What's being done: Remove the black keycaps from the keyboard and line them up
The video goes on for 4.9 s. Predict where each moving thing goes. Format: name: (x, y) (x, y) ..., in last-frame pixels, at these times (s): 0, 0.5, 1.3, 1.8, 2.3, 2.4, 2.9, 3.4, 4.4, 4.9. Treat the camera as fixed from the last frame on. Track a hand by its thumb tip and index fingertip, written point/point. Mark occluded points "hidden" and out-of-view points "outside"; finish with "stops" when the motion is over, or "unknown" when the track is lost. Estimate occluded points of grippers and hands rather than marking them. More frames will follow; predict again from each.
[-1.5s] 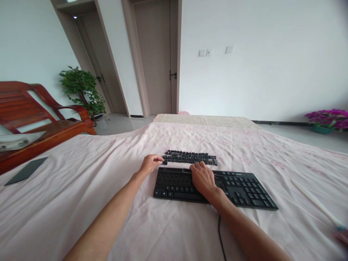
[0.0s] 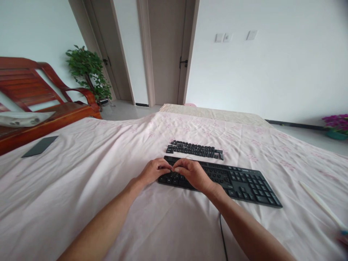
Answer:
small metal prying tool: (172, 170) (174, 169) (176, 166) (176, 164) hidden hidden hidden (184, 163) hidden hidden
small black keycap: hidden hidden hidden (174, 166) (177, 151) stops
left hand: (170, 170)/(172, 170) (173, 176)/(169, 176) (177, 171)/(177, 166) (174, 166)/(170, 151) (165, 160)/(166, 153) (165, 161)/(167, 154) (164, 161)/(167, 154) (169, 165)/(173, 163) (179, 179)/(180, 176) (181, 177)/(182, 177)
right hand: (176, 169)/(174, 170) (168, 168)/(169, 171) (180, 164)/(174, 166) (176, 164)/(174, 164) (179, 151)/(179, 152) (178, 151)/(178, 152) (177, 151)/(178, 152) (182, 152)/(179, 158) (177, 167)/(178, 174) (185, 169)/(181, 175)

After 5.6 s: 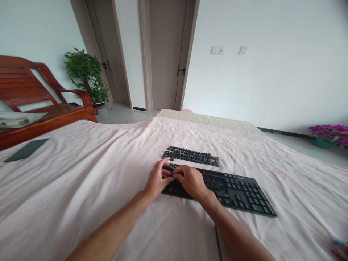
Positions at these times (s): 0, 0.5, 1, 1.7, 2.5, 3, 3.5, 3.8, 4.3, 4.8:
small metal prying tool: (173, 167) hidden hidden (187, 172) hidden hidden hidden hidden (180, 171) hidden
small black keycap: (172, 175) (178, 161) (176, 160) stops
small black keycap: hidden hidden hidden hidden hidden hidden hidden hidden (176, 175) (182, 161)
left hand: (172, 177)/(169, 159) (169, 174)/(167, 158) (168, 173)/(169, 160) (171, 177)/(173, 166) (174, 179)/(176, 175) (177, 187)/(178, 186) (181, 183)/(183, 185) (178, 179)/(178, 175) (176, 177)/(174, 163) (173, 176)/(177, 173)
right hand: (176, 174)/(175, 174) (181, 161)/(180, 160) (179, 159)/(177, 159) (184, 155)/(182, 167) (177, 175)/(174, 182) (177, 176)/(175, 184) (188, 173)/(183, 183) (185, 176)/(177, 175) (178, 175)/(179, 177) (185, 160)/(185, 161)

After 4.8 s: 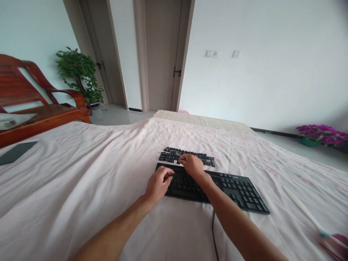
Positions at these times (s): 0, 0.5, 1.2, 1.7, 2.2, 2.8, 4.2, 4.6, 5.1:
small metal prying tool: hidden hidden hidden (182, 182) (177, 182) hidden (175, 175) (180, 173) hidden
small black keycap: hidden hidden hidden hidden hidden hidden (172, 177) (176, 175) (182, 161)
left hand: (170, 177)/(173, 174) (168, 177)/(174, 177) (169, 178)/(174, 178) (169, 179)/(174, 178) (171, 180)/(175, 179) (179, 189)/(181, 185) (173, 176)/(170, 163) (172, 175)/(169, 161) (173, 181)/(178, 179)
right hand: (182, 160)/(182, 162) (179, 159)/(179, 160) (188, 153)/(183, 161) (185, 181)/(182, 180) (180, 180)/(177, 182) (178, 178)/(177, 182) (178, 176)/(173, 173) (182, 174)/(181, 174) (185, 160)/(185, 161)

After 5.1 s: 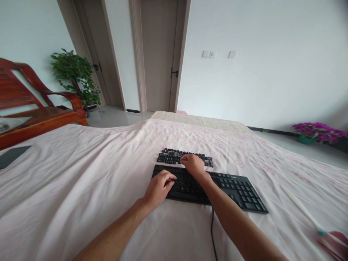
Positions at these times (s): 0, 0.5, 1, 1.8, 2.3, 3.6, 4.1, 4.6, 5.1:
small black keycap: hidden hidden hidden hidden hidden (179, 180) (185, 162) (182, 163) (182, 163)
left hand: (171, 182)/(176, 181) (172, 183)/(176, 182) (172, 183)/(177, 184) (178, 190)/(181, 186) (183, 191)/(184, 187) (177, 184)/(176, 166) (175, 182)/(180, 174) stops
right hand: (182, 161)/(182, 162) (180, 161)/(181, 163) (186, 155)/(182, 158) (183, 179)/(181, 183) (182, 180)/(181, 186) (183, 179)/(183, 181) (187, 161)/(187, 162) stops

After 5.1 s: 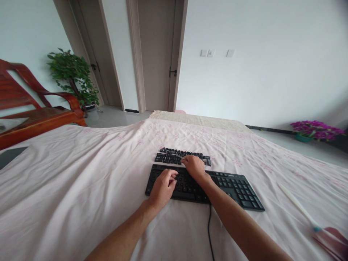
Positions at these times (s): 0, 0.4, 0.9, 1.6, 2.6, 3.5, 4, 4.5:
small metal prying tool: hidden (196, 172) (186, 184) hidden (182, 176) hidden hidden hidden
small black keycap: hidden hidden hidden hidden (179, 179) (186, 161) (184, 163) (184, 163)
left hand: (173, 181)/(178, 175) (174, 182)/(179, 178) (177, 186)/(184, 177) (185, 191)/(186, 185) (178, 182)/(177, 168) (175, 181)/(181, 175) (175, 182)/(182, 177) (175, 181)/(182, 179)
right hand: (183, 160)/(184, 163) (194, 158)/(190, 167) (188, 180)/(187, 181) (183, 181)/(183, 184) (187, 175)/(182, 175) (188, 161)/(189, 162) stops

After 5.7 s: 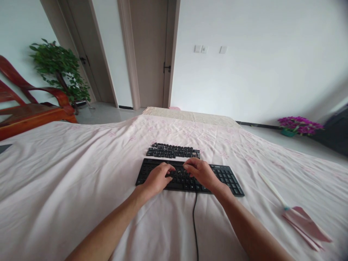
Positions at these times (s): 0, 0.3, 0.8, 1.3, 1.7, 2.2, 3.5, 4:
small metal prying tool: (188, 173) hidden hidden hidden (180, 169) (177, 170) hidden (186, 175)
small black keycap: hidden hidden hidden hidden (177, 172) (175, 172) (178, 156) (178, 156)
left hand: (169, 178)/(175, 171) (176, 182)/(180, 174) (178, 182)/(180, 178) (180, 179)/(182, 179) (175, 175)/(177, 167) (174, 175)/(171, 158) (173, 173)/(176, 166) (176, 178)/(179, 170)
right hand: (185, 167)/(184, 169) (180, 170)/(179, 174) (177, 169)/(179, 176) (186, 169)/(184, 174) (188, 166)/(180, 167) (177, 171)/(175, 172) (182, 149)/(183, 154) (187, 171)/(186, 170)

